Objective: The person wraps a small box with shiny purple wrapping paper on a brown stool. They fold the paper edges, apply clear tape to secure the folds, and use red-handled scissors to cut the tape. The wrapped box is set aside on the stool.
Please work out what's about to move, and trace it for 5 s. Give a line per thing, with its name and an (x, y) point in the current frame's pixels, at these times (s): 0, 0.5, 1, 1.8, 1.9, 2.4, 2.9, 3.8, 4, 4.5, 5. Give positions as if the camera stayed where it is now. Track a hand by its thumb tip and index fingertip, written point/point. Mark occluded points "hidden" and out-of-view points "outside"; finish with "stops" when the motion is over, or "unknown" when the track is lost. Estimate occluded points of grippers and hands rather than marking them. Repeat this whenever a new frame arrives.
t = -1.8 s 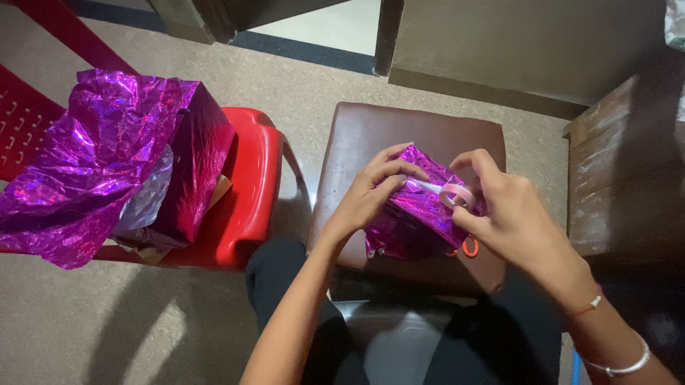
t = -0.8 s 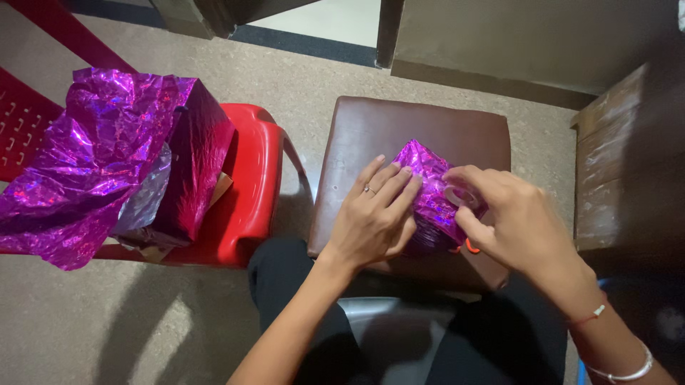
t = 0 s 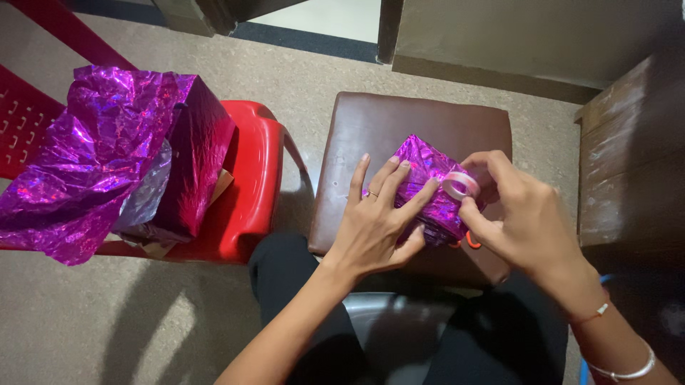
small box wrapped in purple foil: (423, 190) (425, 192) (428, 190) (422, 213) stops
small roll of clear tape: (461, 186) (473, 197) (475, 191) (467, 174) (466, 170) (469, 160) (472, 156) (484, 164) (480, 165) (483, 168) (487, 153)
red-handled scissors: (467, 240) (467, 240) (467, 240) (467, 240) (466, 233) (476, 230) (509, 293) (469, 241) (467, 239) (465, 234) (475, 228)
left hand: (423, 233)/(437, 180) (424, 234)/(435, 182) (441, 234)/(432, 174) (456, 188)/(473, 171) (455, 185)/(470, 168) (467, 177)/(466, 168) (480, 159)/(466, 173) (481, 177)/(477, 176) (481, 179)/(477, 180) (485, 179)/(475, 183) (488, 163)/(484, 167)
right hand: (463, 199)/(469, 170) (475, 208)/(488, 172) (480, 203)/(493, 167) (491, 218)/(487, 208) (469, 230)/(470, 218) (476, 238)/(473, 220) (482, 268)/(498, 250) (456, 235)/(474, 224) (456, 235)/(473, 223) (454, 233)/(474, 225) (462, 232)/(483, 222)

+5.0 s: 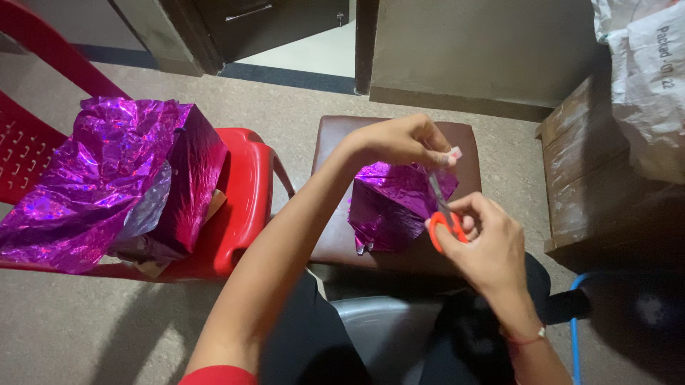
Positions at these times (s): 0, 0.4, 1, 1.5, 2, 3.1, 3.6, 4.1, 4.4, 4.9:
small roll of clear tape: (453, 155) (427, 143) (433, 174) (441, 172) (446, 177) (469, 166) (472, 163) (460, 169) (461, 167) (459, 175)
red-handled scissors: (444, 216) (467, 210) (443, 222) stops
left hand: (454, 163)/(452, 168) (426, 150)/(434, 156) (432, 167)/(426, 170) (415, 176)/(417, 156) (422, 193)/(421, 162) (442, 174)/(435, 146) (447, 164)/(440, 161) (441, 176)/(430, 175) (445, 170)/(435, 171) (455, 183)/(437, 174)
right hand: (438, 225)/(455, 215) (461, 224)/(477, 213) (454, 190)/(449, 163) (451, 174)/(449, 153) (455, 180)/(451, 158) (481, 173)/(470, 154) (483, 170)/(479, 157) (476, 172)/(474, 152) (471, 171)/(471, 155) (467, 178)/(467, 162)

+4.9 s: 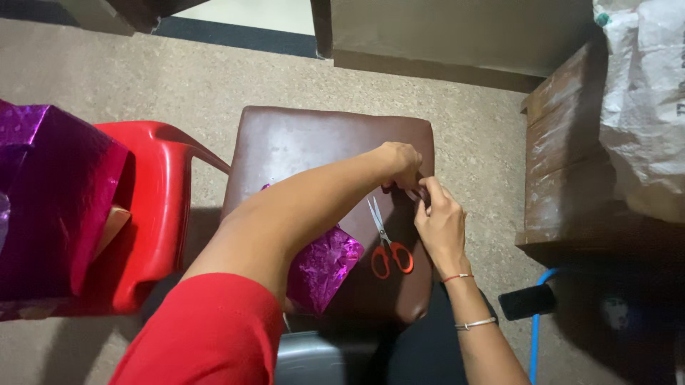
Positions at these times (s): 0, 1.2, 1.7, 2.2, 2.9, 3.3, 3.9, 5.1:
small box wrapped in purple foil: (318, 262) (318, 262) (318, 262) (318, 262) (318, 262) (331, 253) (333, 237) (324, 294)
small roll of clear tape: (415, 192) hidden hidden hidden (406, 246) stops
left hand: (415, 196)/(397, 183) (410, 214)/(404, 203) (364, 209)/(359, 187) (286, 265)/(298, 245) (275, 273)/(252, 207) (276, 280)/(283, 223) (271, 269)/(286, 228) (305, 330)/(278, 269)
right hand: (423, 199)/(424, 181) (399, 231)/(406, 198) (367, 245)/(371, 208) (313, 305)/(333, 259) (316, 315)/(378, 241) (328, 298)/(384, 240) (339, 272)/(393, 212) (329, 334)/(377, 258)

